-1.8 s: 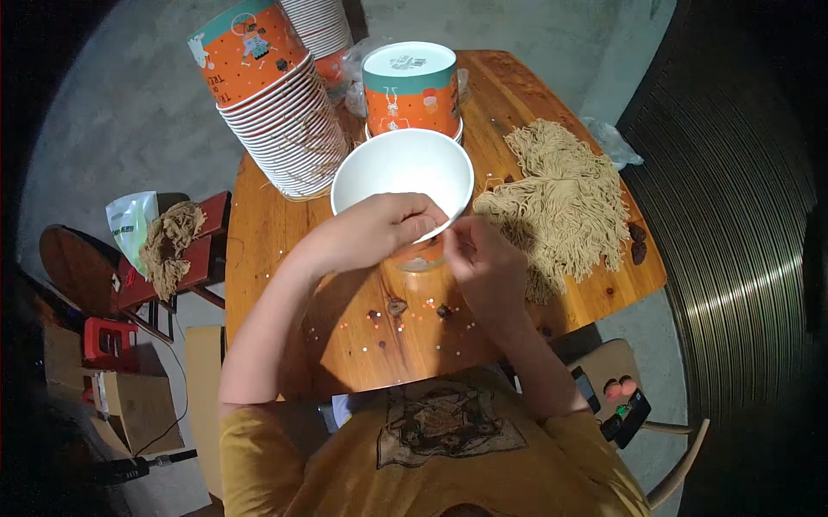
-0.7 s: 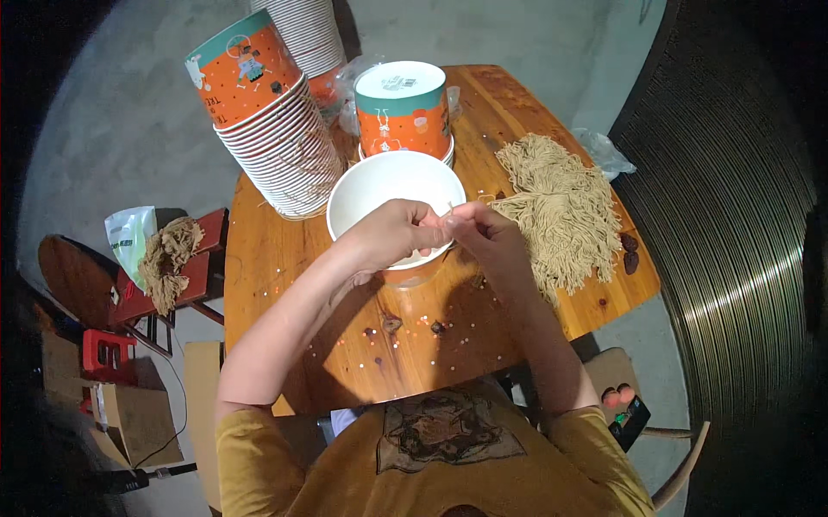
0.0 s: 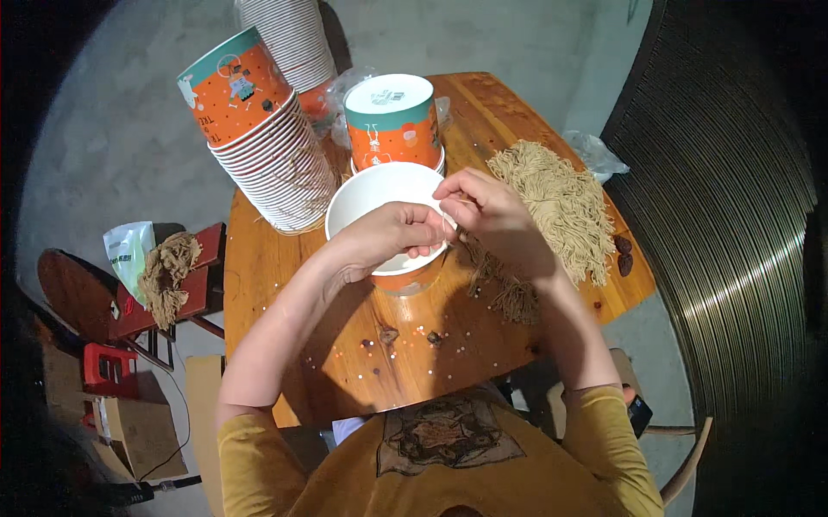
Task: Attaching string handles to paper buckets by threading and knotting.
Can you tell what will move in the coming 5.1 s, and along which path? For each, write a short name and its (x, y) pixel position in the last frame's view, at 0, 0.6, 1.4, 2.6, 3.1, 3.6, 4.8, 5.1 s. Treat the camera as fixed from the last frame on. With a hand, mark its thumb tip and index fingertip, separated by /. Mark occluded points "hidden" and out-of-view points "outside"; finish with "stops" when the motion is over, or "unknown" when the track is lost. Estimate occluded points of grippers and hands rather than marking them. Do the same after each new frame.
orange paper bucket with white interior: (391, 220) (394, 219) (400, 224) (409, 220) stops
left hand: (439, 237)/(447, 239) (450, 235)/(449, 240) (441, 238)/(446, 227) (437, 235)/(436, 234) (440, 237)/(439, 229) (445, 236)/(443, 206) stops
right hand: (449, 202)/(443, 203) (450, 258)/(460, 251) (467, 239)/(468, 224) (451, 241)/(462, 238) (456, 238)/(462, 236) (461, 241)/(466, 226) stops

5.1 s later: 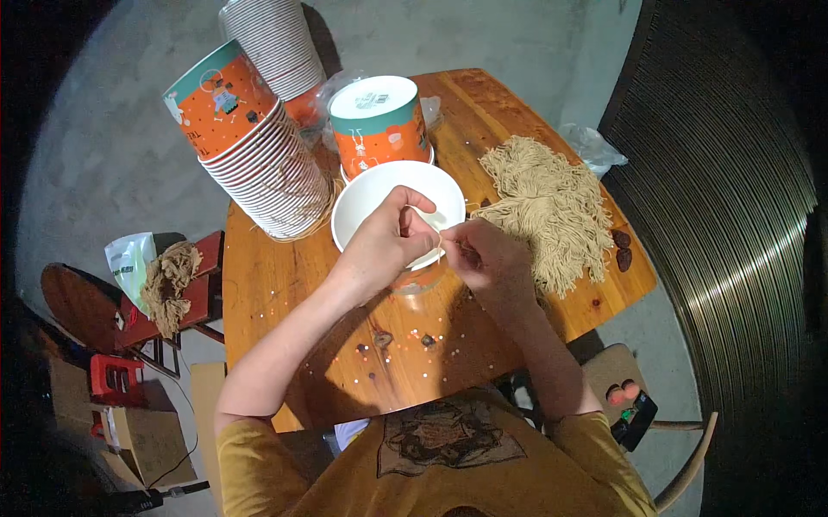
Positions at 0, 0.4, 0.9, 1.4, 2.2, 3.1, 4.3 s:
beige string: (436, 233) (437, 232) (437, 235) (441, 235) (446, 246) (448, 240) (447, 238)
left hand: (433, 240)/(429, 213) (436, 243)/(435, 218) (434, 240)/(430, 217) (438, 236)/(428, 214) (441, 241)/(434, 242) (438, 245)/(437, 243) (430, 240)/(427, 237)
right hand: (449, 247)/(453, 234) (448, 246)/(452, 236) (447, 248)/(452, 235) (448, 251)/(448, 233) (455, 233)/(452, 239) (458, 232)/(456, 230) (458, 227)/(457, 232)

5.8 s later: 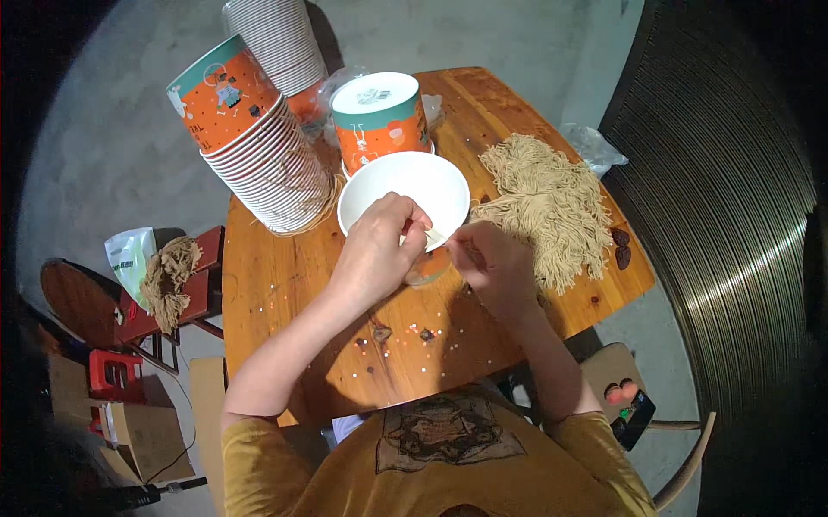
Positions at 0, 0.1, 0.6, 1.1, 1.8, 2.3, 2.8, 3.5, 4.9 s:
orange paper bucket with white interior: (404, 212) (405, 213) (399, 220) (384, 226) (379, 217) (389, 222) (379, 227) (366, 218) (363, 243)
beige string: (433, 237) (434, 239) (432, 236) (382, 238) (387, 223) (386, 219) (403, 184) (465, 207) (406, 205)
left hand: (415, 228)/(416, 224) (415, 228)/(414, 223) (380, 267)/(374, 260) (373, 237)/(360, 244) (363, 263)/(359, 252) (362, 278)/(359, 259) (317, 243)/(318, 235) (392, 247)/(383, 229) (359, 264)/(376, 239)
right hand: (452, 248)/(457, 238) (454, 249)/(460, 243) (457, 215)/(457, 213) (389, 221)/(394, 219) (399, 193)/(409, 194) (399, 194)/(409, 193) (498, 154)/(482, 149) (570, 174)/(558, 179) (402, 251)/(399, 241)

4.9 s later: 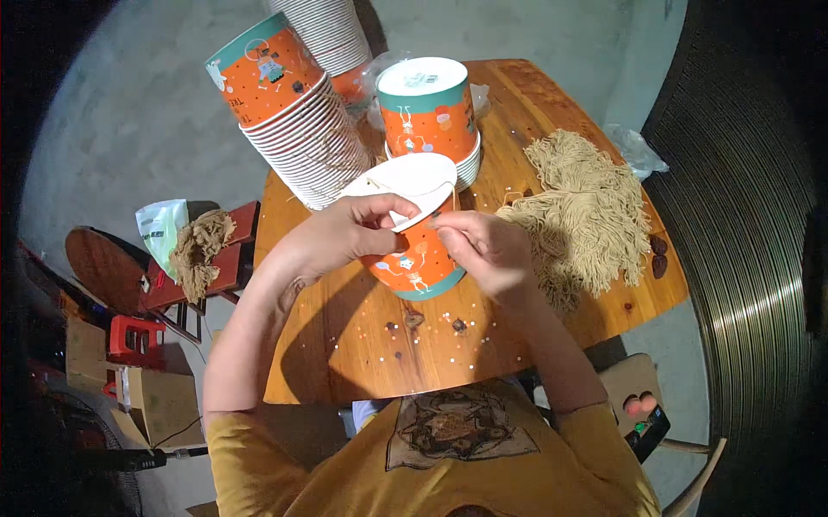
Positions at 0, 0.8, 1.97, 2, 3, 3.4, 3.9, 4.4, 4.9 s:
orange paper bucket with white interior: (405, 226) (406, 224) (403, 223) (403, 223) (418, 228) (411, 221) (423, 228) stops
beige string: (452, 191) (456, 189) (451, 185) (451, 185) (471, 212) (470, 198) (471, 213) (490, 219) (480, 200)
left hand: (398, 247)/(417, 223) (408, 243)/(418, 221) (408, 257)/(427, 208) (405, 260)/(428, 208) (457, 240)/(452, 238) (451, 205)/(447, 213) (471, 198)/(473, 208) (492, 227)/(488, 228) (486, 229)/(492, 229)
right hand: (444, 237)/(441, 227) (455, 241)/(457, 238) (447, 236)/(456, 242) (447, 237)/(455, 242) (484, 257)/(491, 259) (485, 256)/(495, 254) (499, 256)/(505, 253) (492, 215)/(497, 222) (487, 203)/(490, 202)

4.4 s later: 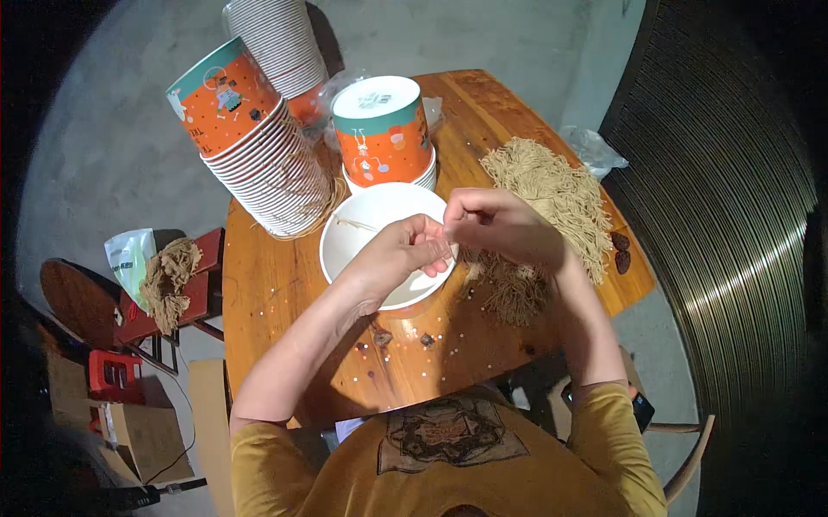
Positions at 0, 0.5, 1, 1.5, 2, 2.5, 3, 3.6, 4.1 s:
beige string: (446, 235) (436, 217) (457, 235) (457, 241) (459, 242) (457, 238) (448, 238) stops
left hand: (448, 242)/(446, 243) (443, 245)/(449, 244) (448, 239)/(452, 240) (446, 246)/(449, 235) (444, 252)/(443, 234) (448, 251)/(446, 232) (450, 254)/(444, 233) (436, 261)/(443, 233) (450, 250)/(446, 250)
right hand: (447, 232)/(453, 238) (442, 219)/(446, 218) (454, 258)/(465, 246) (469, 241)/(470, 234) (458, 250)/(464, 241) (455, 246)/(469, 240) (460, 243)/(464, 240) stops

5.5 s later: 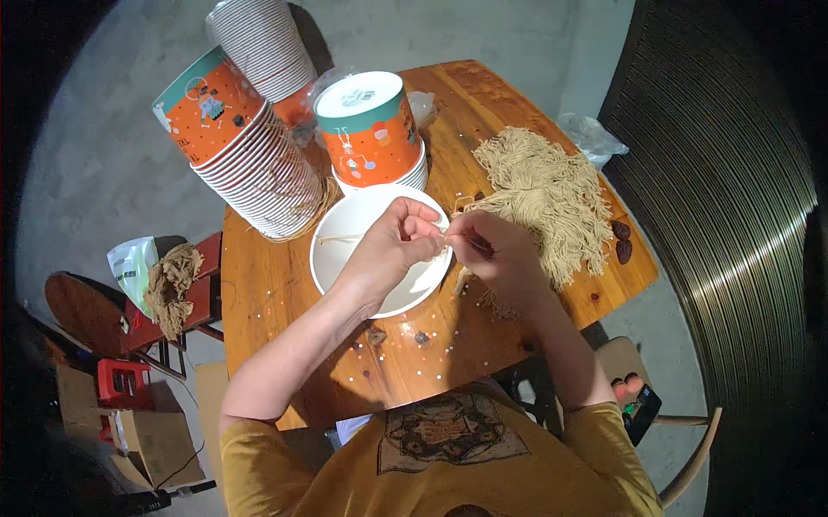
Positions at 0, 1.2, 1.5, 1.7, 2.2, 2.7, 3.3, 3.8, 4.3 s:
orange paper bucket with white interior: (382, 251) (386, 248) (385, 248) (387, 247) (387, 249) (385, 245) (384, 247) (380, 250) (367, 238)
beige string: (444, 233) (454, 240) (455, 241) (450, 240) (447, 231) (447, 240) (443, 242) (442, 249) (428, 225)
left hand: (444, 243)/(435, 219) (440, 250)/(444, 247) (442, 247)/(443, 246) (443, 246)/(441, 245) (432, 244)/(426, 245) (422, 246)/(417, 247) (424, 245)/(416, 249) (416, 252)/(408, 252) (395, 299)/(381, 290)
right hand: (455, 240)/(459, 234) (469, 243)/(472, 237) (458, 251)/(464, 238) (457, 251)/(469, 238) (474, 252)/(480, 242) (477, 245)/(481, 240) (466, 252)/(468, 243) (471, 260)/(470, 253) (457, 225)/(453, 225)

